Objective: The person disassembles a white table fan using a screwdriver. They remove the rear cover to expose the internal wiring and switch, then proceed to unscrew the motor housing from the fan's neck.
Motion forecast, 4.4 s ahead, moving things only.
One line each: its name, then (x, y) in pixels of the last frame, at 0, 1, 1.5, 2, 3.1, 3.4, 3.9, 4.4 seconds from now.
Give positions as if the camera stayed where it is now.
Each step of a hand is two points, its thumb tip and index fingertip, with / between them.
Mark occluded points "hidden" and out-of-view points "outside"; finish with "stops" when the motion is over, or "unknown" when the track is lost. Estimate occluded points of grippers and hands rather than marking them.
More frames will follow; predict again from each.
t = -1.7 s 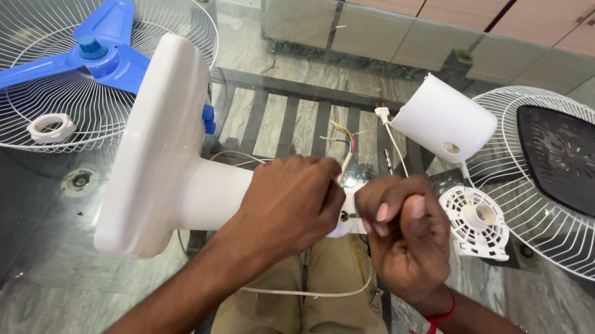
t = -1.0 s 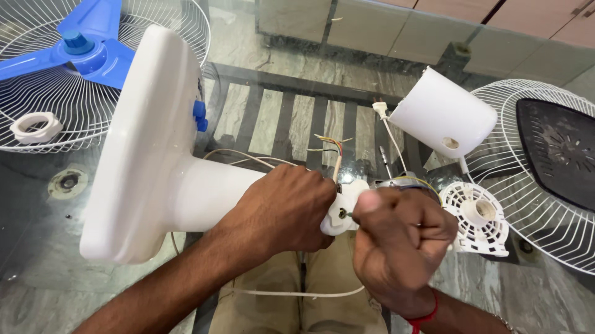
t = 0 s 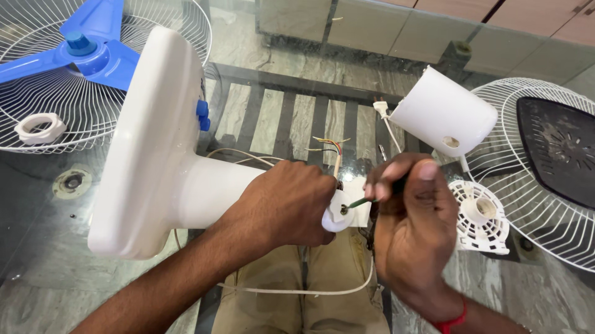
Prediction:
green screwdriver: (379, 194) (375, 204) (371, 200) (376, 204) (368, 203) (369, 207) (376, 220) (379, 215)
right hand: (437, 166)/(393, 178) (351, 214)/(410, 222) (383, 243)/(420, 187) (426, 187)/(391, 193) (377, 247)/(413, 193) (383, 188)/(370, 219) (410, 227)/(394, 237) (361, 212)/(413, 241)

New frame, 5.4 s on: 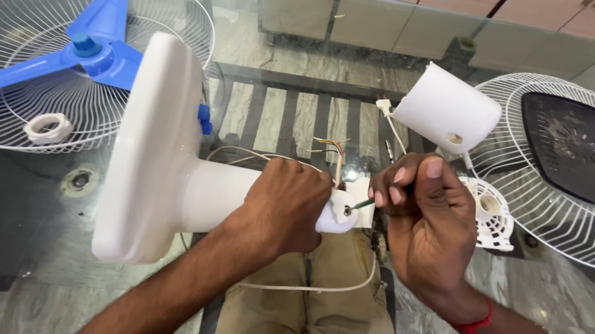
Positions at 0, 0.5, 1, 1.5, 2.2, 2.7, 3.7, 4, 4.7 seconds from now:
green screwdriver: (383, 197) (381, 223) (379, 208) (375, 200) (380, 203) (383, 216) (376, 207) (376, 208) (380, 204)
right hand: (443, 166)/(405, 191) (388, 245)/(401, 259) (351, 196)/(405, 231) (368, 228)/(420, 190) (420, 191)/(387, 202) (354, 204)/(400, 225) (371, 242)/(417, 197) (380, 261)/(423, 202) (436, 173)/(399, 215)

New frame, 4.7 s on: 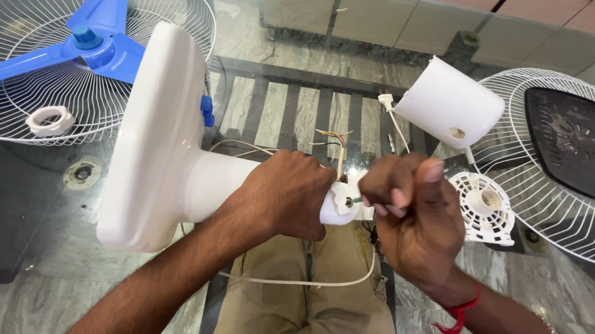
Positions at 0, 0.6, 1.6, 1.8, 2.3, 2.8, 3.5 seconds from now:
green screwdriver: (383, 197) (384, 207) (388, 209) (388, 196) (378, 188) (384, 187) (385, 212)
right hand: (442, 164)/(402, 208) (439, 197)/(417, 229) (364, 192)/(415, 232) (359, 194)/(421, 215) (379, 217)/(425, 181) (449, 159)/(410, 178) (371, 192)/(417, 222)

